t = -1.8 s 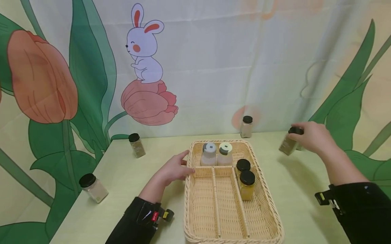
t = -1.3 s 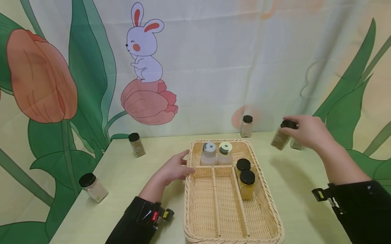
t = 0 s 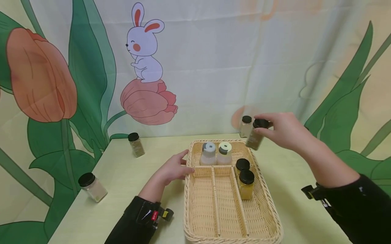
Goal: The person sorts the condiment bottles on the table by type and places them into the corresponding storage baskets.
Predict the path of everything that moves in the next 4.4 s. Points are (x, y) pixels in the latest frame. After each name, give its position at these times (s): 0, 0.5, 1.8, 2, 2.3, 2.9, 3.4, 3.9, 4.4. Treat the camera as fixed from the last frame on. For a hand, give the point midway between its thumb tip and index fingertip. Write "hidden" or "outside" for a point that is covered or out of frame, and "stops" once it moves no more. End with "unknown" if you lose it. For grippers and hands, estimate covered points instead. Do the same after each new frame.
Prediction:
black-capped jar of brown spice: (257, 134) (247, 136) (226, 156) (225, 158) (224, 160) (221, 167) (221, 170) (222, 172) (221, 173)
right hand: (251, 124) (242, 128) (219, 147) (217, 150) (216, 152) (215, 160) (214, 164) (215, 167) (215, 167)

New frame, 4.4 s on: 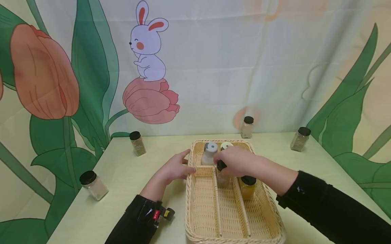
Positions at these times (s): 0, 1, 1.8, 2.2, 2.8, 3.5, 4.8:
right hand: (217, 168) (217, 163) (226, 132) (239, 117) (258, 111) (278, 111) (288, 133)

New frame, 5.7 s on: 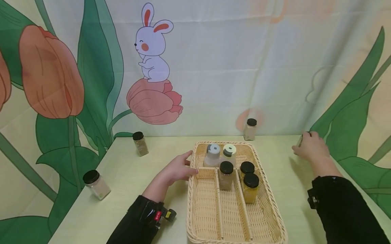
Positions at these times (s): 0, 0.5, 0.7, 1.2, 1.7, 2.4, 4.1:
black-capped jar of brown spice: (301, 143) (299, 149) (299, 149) (300, 151) (299, 150) (299, 151) (293, 144)
right hand: (294, 139) (295, 138) (295, 139) (295, 140) (295, 140) (294, 140) (286, 134)

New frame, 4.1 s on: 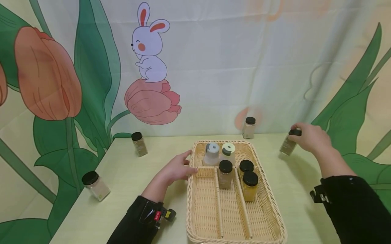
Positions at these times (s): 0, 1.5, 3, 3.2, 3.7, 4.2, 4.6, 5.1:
black-capped jar of brown spice: (290, 142) (274, 138) (253, 142) (251, 144) (244, 150) (235, 158) (232, 164) (230, 173)
right hand: (285, 132) (269, 129) (249, 134) (247, 135) (239, 142) (229, 147) (227, 155) (223, 164)

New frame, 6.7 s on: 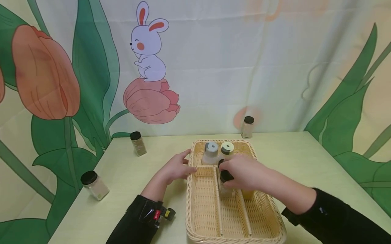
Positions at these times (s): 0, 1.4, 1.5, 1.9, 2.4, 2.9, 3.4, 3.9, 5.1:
left hand: (194, 157) (194, 157) (194, 157) (195, 157) (194, 157) (194, 157) (195, 158) (194, 158) (189, 143)
right hand: (222, 179) (234, 144) (239, 138) (252, 137) (253, 150) (253, 157) stops

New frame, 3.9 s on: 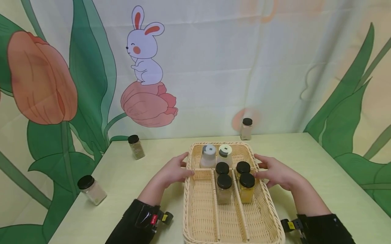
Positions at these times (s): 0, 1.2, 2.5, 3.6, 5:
black-capped jar of greenish-brown spice: (136, 147) (136, 147) (136, 147) (136, 147) (141, 154)
left hand: (192, 160) (186, 145) (151, 137) (145, 143) (142, 144)

